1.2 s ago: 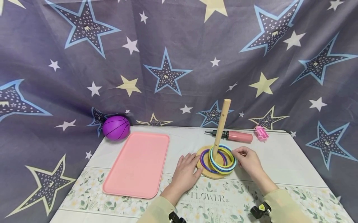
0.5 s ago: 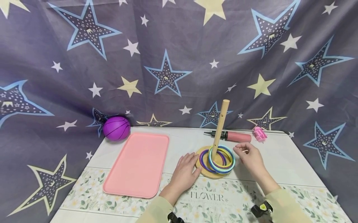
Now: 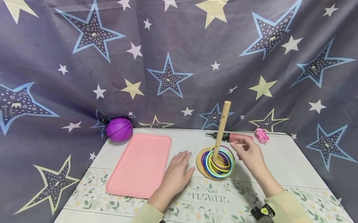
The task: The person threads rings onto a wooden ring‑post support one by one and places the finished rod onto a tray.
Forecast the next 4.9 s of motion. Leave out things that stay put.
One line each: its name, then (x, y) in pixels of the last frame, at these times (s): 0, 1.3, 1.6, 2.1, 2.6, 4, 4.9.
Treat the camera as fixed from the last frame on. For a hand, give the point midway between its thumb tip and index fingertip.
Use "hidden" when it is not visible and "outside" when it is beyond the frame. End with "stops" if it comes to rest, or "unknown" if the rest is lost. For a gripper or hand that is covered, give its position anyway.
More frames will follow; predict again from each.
wooden ring post with round base: (218, 144) (218, 144) (218, 143) (219, 144) (217, 143) (176, 135) (146, 138)
bunch of colored plastic rings: (219, 163) (219, 163) (219, 163) (219, 163) (219, 163) (175, 157) (148, 156)
left hand: (189, 159) (128, 153) (118, 154) (112, 161) (112, 164) stops
right hand: (227, 140) (217, 135) (214, 135) (212, 137) (211, 136) (167, 128) (137, 131)

